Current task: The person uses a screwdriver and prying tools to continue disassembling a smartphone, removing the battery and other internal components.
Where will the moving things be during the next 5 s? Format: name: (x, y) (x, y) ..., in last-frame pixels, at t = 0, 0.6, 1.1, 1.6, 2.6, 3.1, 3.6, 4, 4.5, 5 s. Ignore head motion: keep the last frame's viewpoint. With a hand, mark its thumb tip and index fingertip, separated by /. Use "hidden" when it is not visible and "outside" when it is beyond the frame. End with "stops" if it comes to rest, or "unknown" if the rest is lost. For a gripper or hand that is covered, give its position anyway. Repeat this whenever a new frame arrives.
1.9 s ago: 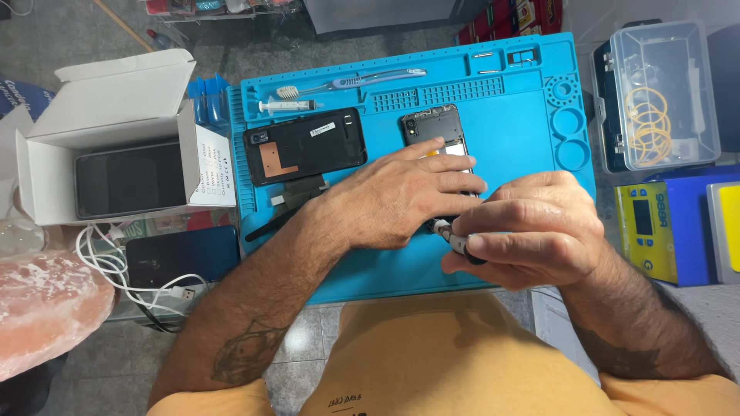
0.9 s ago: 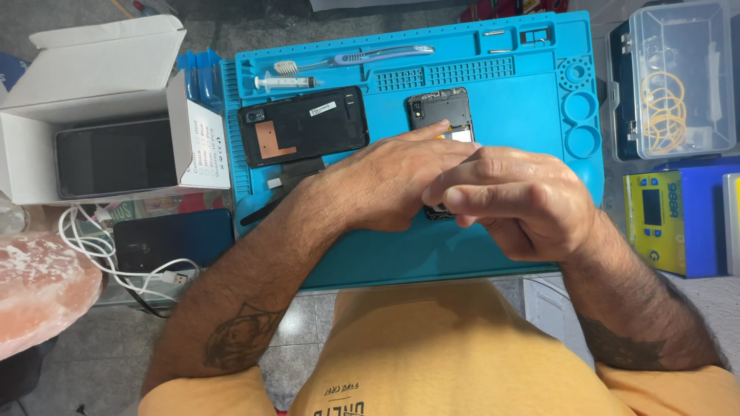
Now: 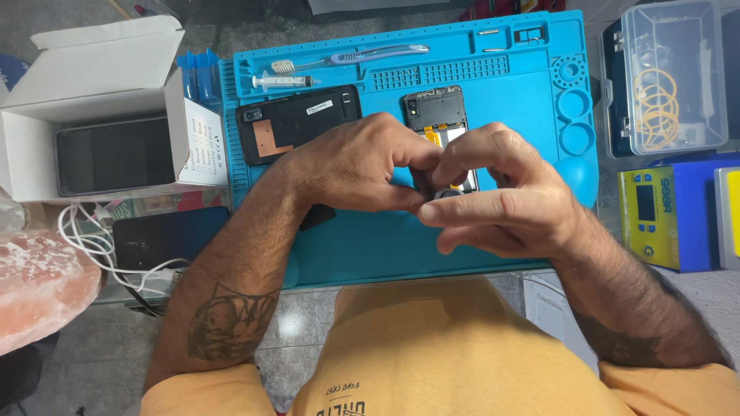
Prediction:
black and white precision screwdriver: (443, 198) (441, 194) (442, 191) (446, 190) (444, 194) (438, 186) (445, 187) (443, 186) (437, 167) (405, 124)
left hand: (433, 211)/(433, 201) (452, 218)/(436, 195) (447, 220)/(430, 197) (446, 211)/(452, 199) (450, 222)/(419, 194) (450, 213)/(418, 192) (448, 211)/(436, 208) (447, 213)/(425, 208) (445, 202)/(445, 178) (432, 173)/(431, 145)
right hand: (442, 241)/(430, 211) (433, 219)/(447, 186) (458, 206)/(445, 182) (477, 188)/(441, 175) (461, 218)/(440, 181) (448, 207)/(440, 179) (473, 199)/(437, 185) (478, 199)/(437, 184) (427, 197)/(445, 182) (428, 204)/(422, 199)

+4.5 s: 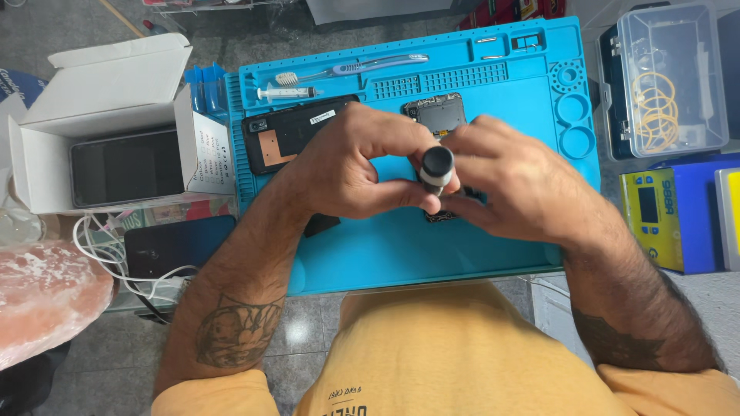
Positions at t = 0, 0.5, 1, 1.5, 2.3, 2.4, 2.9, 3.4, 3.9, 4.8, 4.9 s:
black and white precision screwdriver: (436, 173) (404, 134) (343, 63) (353, 68) (342, 51) (340, 47) (356, 51) (359, 55) stops
left hand: (445, 208)/(445, 185) (431, 180)/(429, 152) (386, 108)/(386, 82) (392, 114)/(392, 85) (389, 86)/(384, 68) (388, 78)/(382, 62) (394, 82)/(388, 63) (398, 88)/(389, 67) (401, 89)/(395, 70) stops
right hand: (429, 203)/(446, 188) (430, 210)/(424, 205) (419, 203)/(437, 201) (422, 194)/(439, 197) (486, 78)/(491, 69) (474, 71)/(475, 61) (460, 69)/(459, 61) (450, 61)/(452, 58) (448, 67)/(454, 65) (456, 84)/(444, 79) (455, 83)/(444, 78)

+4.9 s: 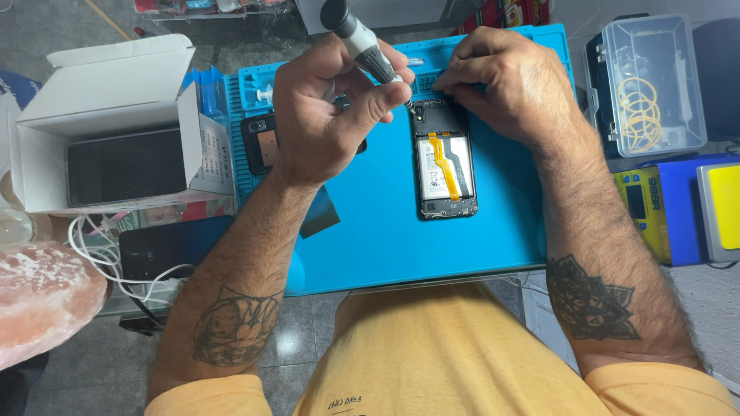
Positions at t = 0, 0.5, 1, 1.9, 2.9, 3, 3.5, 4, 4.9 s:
black and white precision screwdriver: (368, 54) (370, 56) (492, 183) (462, 208) (456, 207) (456, 206) (449, 215) (447, 219) (456, 213)
left hand: (404, 88)/(395, 72) (407, 93)/(398, 73) (482, 221)/(464, 188) (458, 236)/(447, 215) (453, 234)/(442, 211) (450, 233)/(441, 210) (437, 219)/(441, 217) (449, 235)/(429, 222) (446, 216)/(428, 218)
right hand: (451, 87)/(440, 81) (463, 71)/(455, 66) (497, 208)/(516, 131) (454, 222)/(486, 201) (449, 223)/(477, 199) (449, 224)/(474, 198) (425, 234)/(465, 212) (464, 232)/(460, 227) (485, 222)/(447, 227)

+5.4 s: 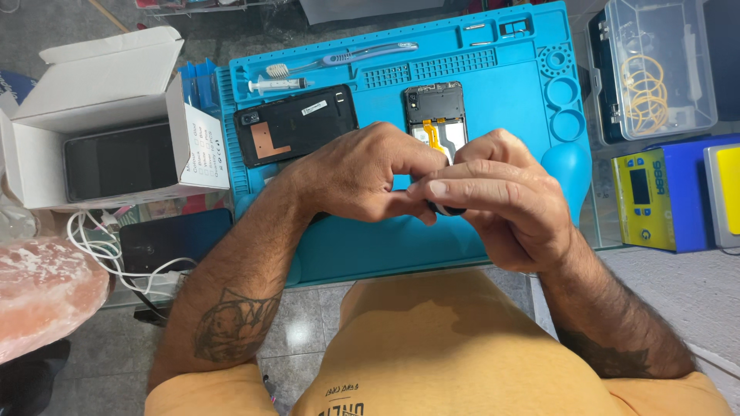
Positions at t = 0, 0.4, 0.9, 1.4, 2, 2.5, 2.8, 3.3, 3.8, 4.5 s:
black and white precision screwdriver: (443, 205) (443, 201) (434, 192) (439, 196) (438, 196) (438, 195) (439, 195) (449, 196) (445, 196) (380, 90)
left hand: (439, 222)/(438, 207) (444, 209)/(436, 207) (449, 219)/(445, 205) (443, 219)/(447, 209) (445, 221)/(432, 205) (442, 220)/(427, 215) (444, 219)/(438, 205) (438, 220)/(444, 201) (435, 214)/(447, 207) (418, 126)/(415, 108)
right hand: (468, 204)/(433, 187) (473, 200)/(433, 183) (435, 235)/(428, 197) (461, 201)/(430, 189) (438, 215)/(435, 182) (471, 207)/(427, 189) (456, 204)/(428, 181) (470, 180)/(461, 136) (430, 206)/(439, 186) (430, 194)/(442, 209)

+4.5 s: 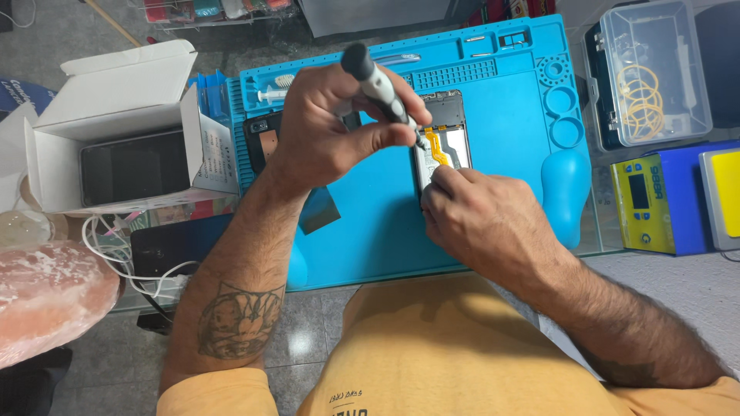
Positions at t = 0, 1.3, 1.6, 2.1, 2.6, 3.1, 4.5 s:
black and white precision screwdriver: (386, 98) (363, 53) (361, 48) (367, 52) (374, 56) (481, 193) (470, 178)
left hand: (422, 132)/(419, 116) (395, 81)/(384, 55) (397, 83)/(387, 59) (397, 85)/(389, 59) (407, 95)/(398, 62) (482, 209)/(469, 186) (482, 195)/(455, 188)
right hand: (433, 200)/(445, 214) (473, 54)/(472, 58) (454, 65)/(456, 65) (442, 72)/(446, 70) (455, 53)/(452, 54) (467, 217)/(504, 180) (454, 193)/(477, 162)

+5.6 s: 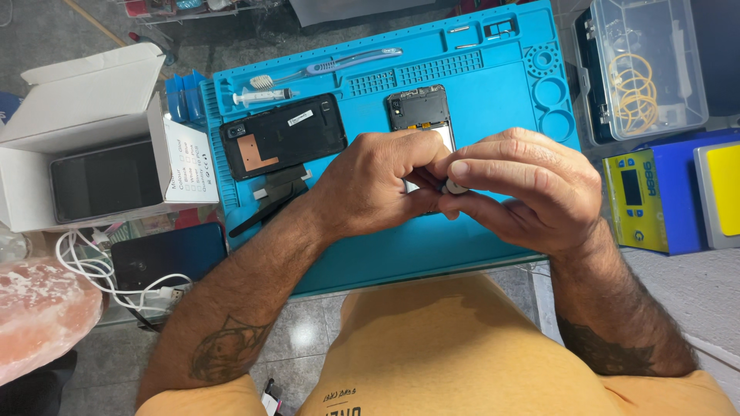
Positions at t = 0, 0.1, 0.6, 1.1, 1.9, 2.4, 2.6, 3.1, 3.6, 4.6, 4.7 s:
black and white precision screwdriver: (452, 186) (452, 186) (441, 188) (444, 183) (458, 198) (442, 185) (435, 190) (439, 189) (453, 158) (440, 185) (437, 185)
left hand: (467, 205)/(441, 195) (466, 209)/(439, 192) (454, 205)/(440, 208) (458, 201)/(461, 185) (462, 207)/(425, 193) (463, 204)/(432, 182) (452, 197)/(456, 201) (452, 196)/(416, 185) (460, 200)/(417, 183) (457, 202)/(432, 191) (453, 201)/(439, 192)
right hand: (435, 204)/(460, 168) (435, 206)/(457, 171) (451, 192)/(448, 179) (450, 196)/(446, 159) (440, 230)/(439, 179) (439, 198)/(439, 171) (483, 179)/(426, 189) (437, 213)/(428, 176) (439, 197)/(427, 168) (450, 193)/(433, 170) (473, 178)/(427, 175)

